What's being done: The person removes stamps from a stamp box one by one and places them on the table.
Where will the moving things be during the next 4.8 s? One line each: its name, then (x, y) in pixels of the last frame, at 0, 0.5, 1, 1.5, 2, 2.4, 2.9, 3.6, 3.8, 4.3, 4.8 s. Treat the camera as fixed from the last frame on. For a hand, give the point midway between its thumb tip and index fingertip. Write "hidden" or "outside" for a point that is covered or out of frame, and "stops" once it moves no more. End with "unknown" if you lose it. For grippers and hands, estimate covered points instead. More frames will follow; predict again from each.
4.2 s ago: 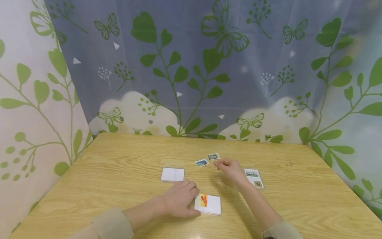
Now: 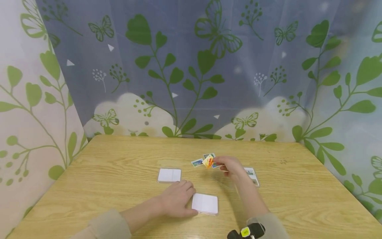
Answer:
orange and yellow stamp: (208, 161) (205, 164) (204, 170) stops
right hand: (212, 157) (211, 160) (210, 167) (211, 169) (213, 160) (221, 158) (222, 161) (218, 173) (218, 174) (220, 174) (218, 177)

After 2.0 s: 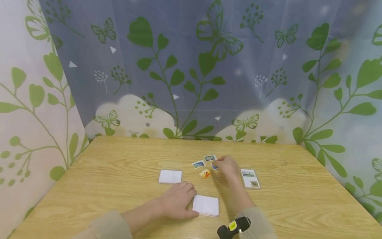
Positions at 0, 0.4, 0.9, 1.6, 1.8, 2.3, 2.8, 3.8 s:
clear plastic box lid: hidden hidden hidden (227, 178) (227, 178) (227, 179) (225, 181) (213, 194)
right hand: (214, 161) (222, 159) (223, 162) (219, 174) (219, 175) (221, 175) (219, 178) (211, 190)

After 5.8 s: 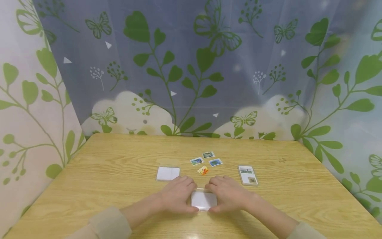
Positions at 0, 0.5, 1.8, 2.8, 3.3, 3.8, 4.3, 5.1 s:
left hand: (196, 194) (195, 196) (196, 197) (197, 196) (196, 196) (196, 197) (196, 198) (200, 173)
right hand: (207, 196) (206, 198) (206, 198) (207, 199) (208, 198) (208, 199) (208, 199) (217, 174)

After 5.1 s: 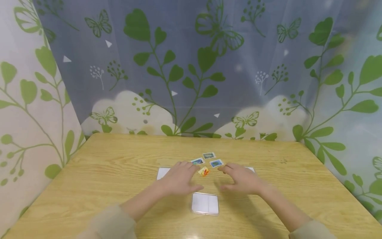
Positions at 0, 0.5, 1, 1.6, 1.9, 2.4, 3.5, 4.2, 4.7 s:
left hand: (201, 174) (218, 160) (235, 158) (241, 163) (242, 167) (246, 172) stops
right hand: (218, 176) (238, 161) (249, 159) (251, 160) (251, 164) (248, 168) (247, 173) stops

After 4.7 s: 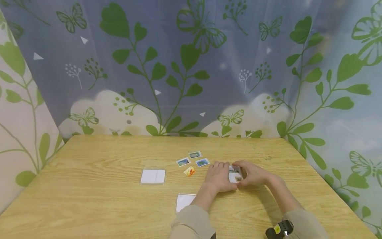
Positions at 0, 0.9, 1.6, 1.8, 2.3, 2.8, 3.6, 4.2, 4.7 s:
clear plastic box lid: (235, 173) (235, 174) (235, 174) (235, 174) (234, 173) (236, 172) (249, 166) (256, 167) (261, 169)
right hand: (233, 172) (232, 173) (231, 173) (231, 173) (231, 172) (232, 170) (244, 164) (249, 166) (249, 168)

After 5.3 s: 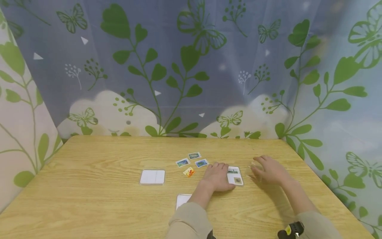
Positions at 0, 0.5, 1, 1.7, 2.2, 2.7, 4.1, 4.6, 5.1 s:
small brown stamp: (238, 180) (238, 180) (238, 180) (238, 180) (238, 180) (238, 181) (250, 181) (261, 187) (261, 190)
right hand: (249, 161) (241, 158) (239, 162) (240, 171) (239, 175) (238, 179) (250, 179) (261, 185) (261, 184)

